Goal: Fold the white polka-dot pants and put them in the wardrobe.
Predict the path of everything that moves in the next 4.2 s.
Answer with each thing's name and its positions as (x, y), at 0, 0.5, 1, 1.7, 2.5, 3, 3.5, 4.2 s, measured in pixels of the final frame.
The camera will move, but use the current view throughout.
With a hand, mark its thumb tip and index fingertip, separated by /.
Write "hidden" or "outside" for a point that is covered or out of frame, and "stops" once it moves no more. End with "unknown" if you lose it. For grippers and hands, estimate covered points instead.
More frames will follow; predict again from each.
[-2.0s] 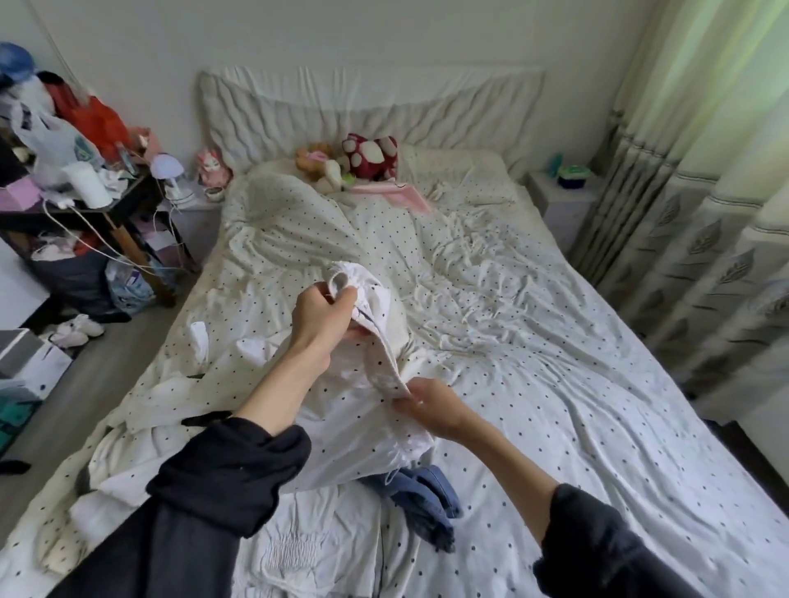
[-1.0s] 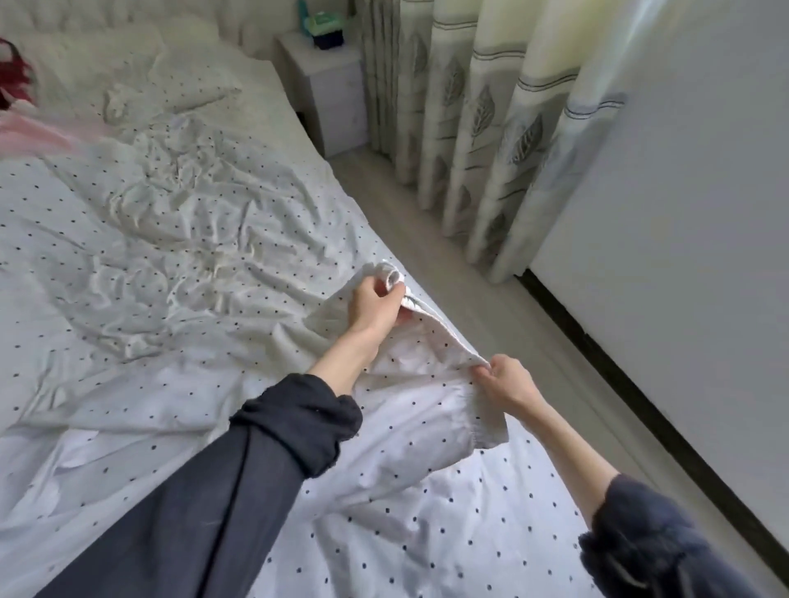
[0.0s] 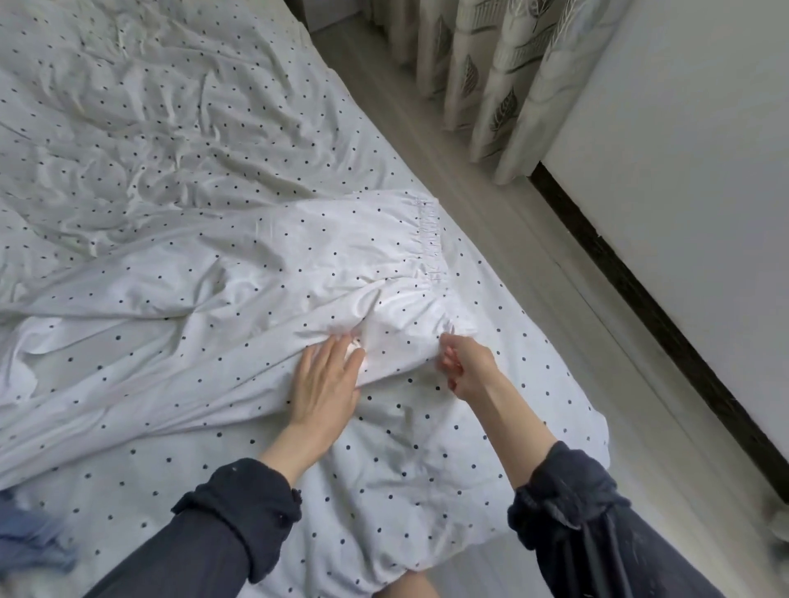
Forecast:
white polka-dot pants: (228, 314) (261, 360) (246, 373) (175, 404) outside (96, 468) (20, 495) (52, 478)
left hand: (347, 401)/(354, 364) (428, 445)/(444, 434) (231, 510)/(239, 471) outside outside outside outside outside
right hand: (439, 342)/(449, 345) (528, 395)/(529, 400) (361, 451)/(366, 439) (37, 479)/(59, 442) outside outside/(10, 546) outside outside

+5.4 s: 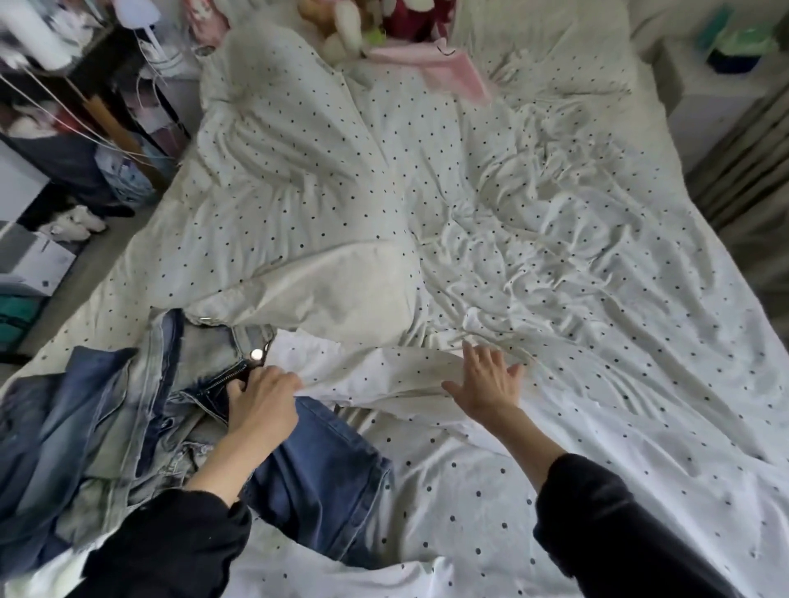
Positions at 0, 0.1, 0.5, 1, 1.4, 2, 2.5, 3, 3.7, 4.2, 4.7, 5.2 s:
white polka-dot pants: (579, 450) (572, 430) (623, 451) (764, 479) (638, 553) (525, 559) outside (544, 579) outside outside outside (669, 555)
left hand: (286, 388)/(301, 374) (290, 374)/(303, 359) (413, 380)/(422, 334) (397, 207)/(423, 194) (224, 407)/(252, 385) (393, 478)/(424, 456) (446, 503)/(458, 495) outside outside outside outside (700, 449)/(690, 452)
right hand: (440, 378)/(465, 338) (444, 372)/(460, 350) (460, 357)/(459, 352) (622, 283)/(614, 265) (460, 469)/(439, 431) (562, 520)/(557, 494) (652, 587)/(649, 596) outside outside outside outside outside

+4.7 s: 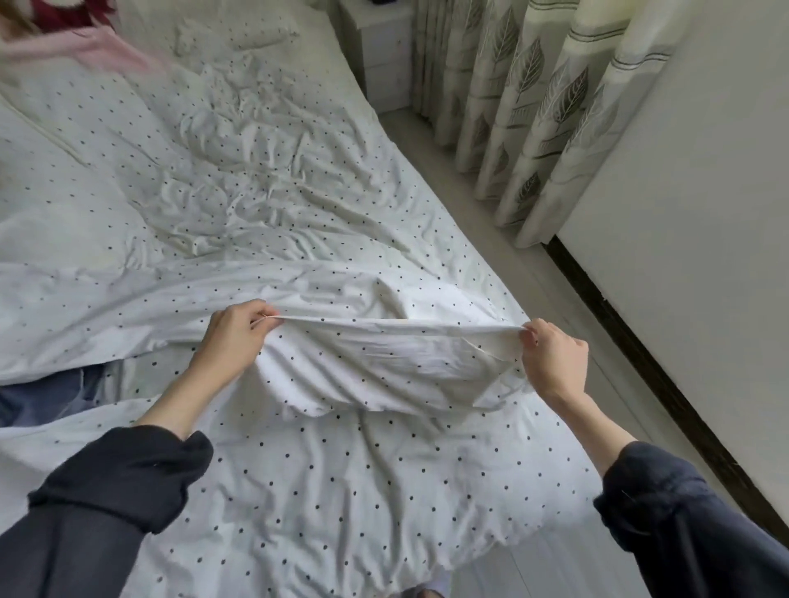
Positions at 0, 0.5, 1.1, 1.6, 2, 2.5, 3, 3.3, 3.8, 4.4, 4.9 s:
white polka-dot pants: (271, 351) (314, 309) (291, 321) (300, 299) (256, 319) (216, 340) (200, 330) (168, 328) (135, 313) (163, 319) (163, 300)
left hand: (279, 317)/(282, 320) (314, 239)/(314, 245) (262, 289)/(264, 275) (207, 418)/(184, 400) (142, 451)/(141, 405) (140, 469)/(119, 439) (21, 457)/(15, 436) outside outside (30, 256)/(26, 237) outside
right hand: (539, 333)/(526, 336) (501, 285)/(490, 290) (355, 302)/(359, 279) (229, 342)/(209, 321) (195, 389)/(174, 375) (160, 402)/(143, 399) (93, 367)/(114, 363) (30, 400)/(41, 360) (26, 266)/(46, 272) (104, 261)/(111, 252) (16, 354)/(26, 332)

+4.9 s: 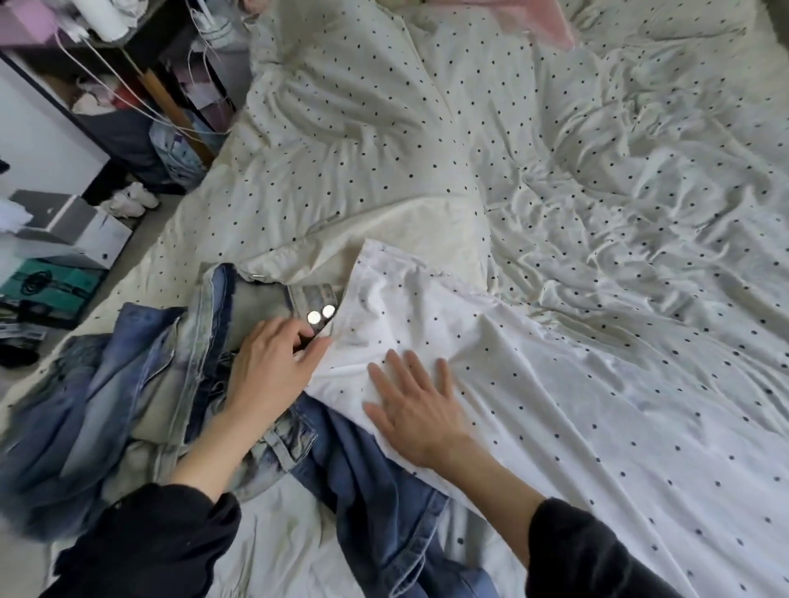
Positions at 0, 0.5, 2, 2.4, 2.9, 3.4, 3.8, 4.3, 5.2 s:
white polka-dot pants: (579, 432) (564, 448) (772, 500) (722, 506) outside outside outside outside outside
left hand: (326, 341)/(307, 339) (298, 363)/(283, 356) (432, 426)/(418, 394) (429, 430)/(434, 425) (659, 456)/(662, 457) (624, 486)/(595, 453) (591, 527)/(602, 494) (666, 524)/(675, 501) outside
right hand: (366, 398)/(371, 359) (350, 402)/(353, 364) (547, 362)/(555, 337) (467, 367)/(468, 344) outside/(772, 442) (738, 575)/(750, 514) outside outside/(753, 585) outside

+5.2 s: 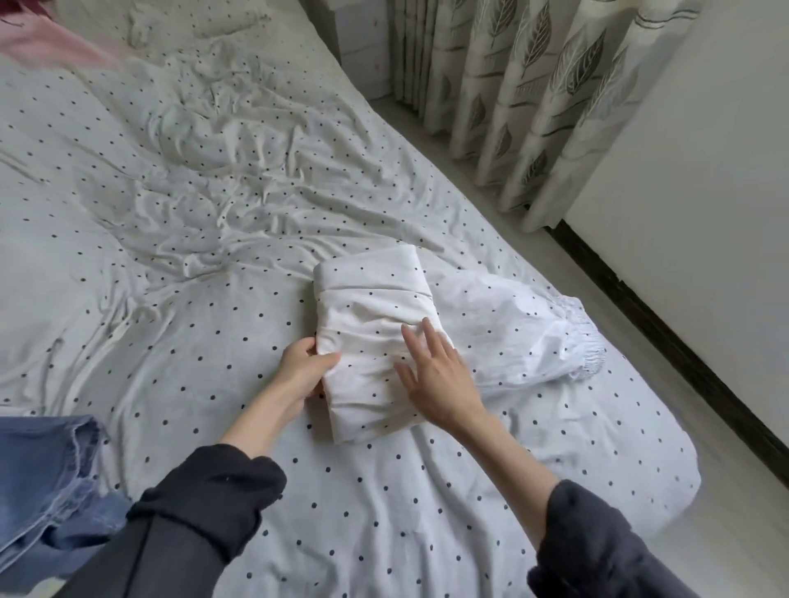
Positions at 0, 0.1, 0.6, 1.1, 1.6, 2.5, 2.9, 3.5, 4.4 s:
white polka-dot pants: (432, 335) (430, 341) (312, 375) (367, 381) (366, 379) (395, 382) (401, 383) (413, 403) hidden
left hand: (336, 358)/(339, 349) (326, 362)/(329, 350) (199, 349)/(203, 309) (343, 377)/(349, 357) (323, 380)/(308, 372) (340, 372)/(314, 343) (343, 378)/(339, 371) (338, 384)/(339, 377) unknown
right hand: (398, 356)/(405, 320) (383, 363)/(389, 328) (270, 379)/(260, 362) (406, 367)/(406, 378) (373, 395)/(389, 354) (470, 375)/(467, 361) (461, 377)/(476, 368) (493, 398)/(497, 404) unknown

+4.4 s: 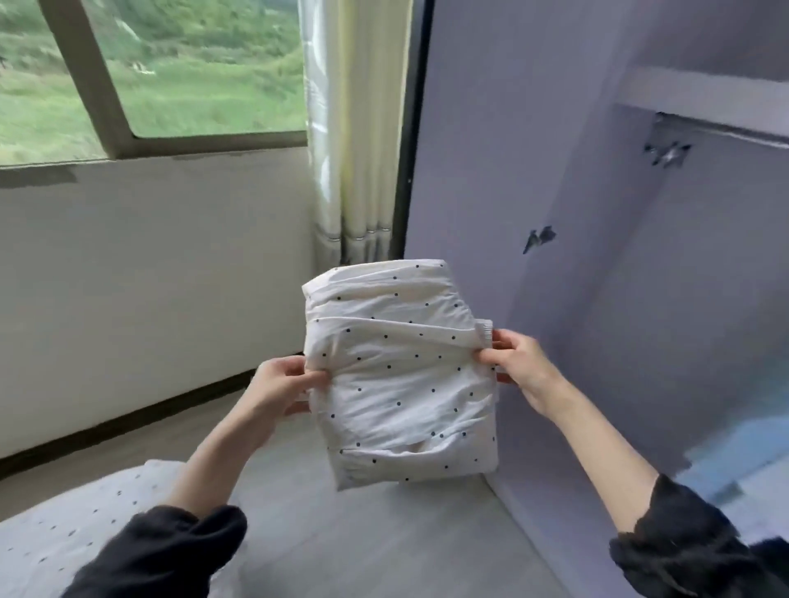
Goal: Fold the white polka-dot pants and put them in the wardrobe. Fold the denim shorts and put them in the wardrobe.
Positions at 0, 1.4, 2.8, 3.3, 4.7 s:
white polka-dot pants: (401, 372) outside outside outside hidden
left hand: (330, 377)/(331, 377) outside outside outside unknown
right hand: (473, 354)/(468, 339) outside outside outside outside

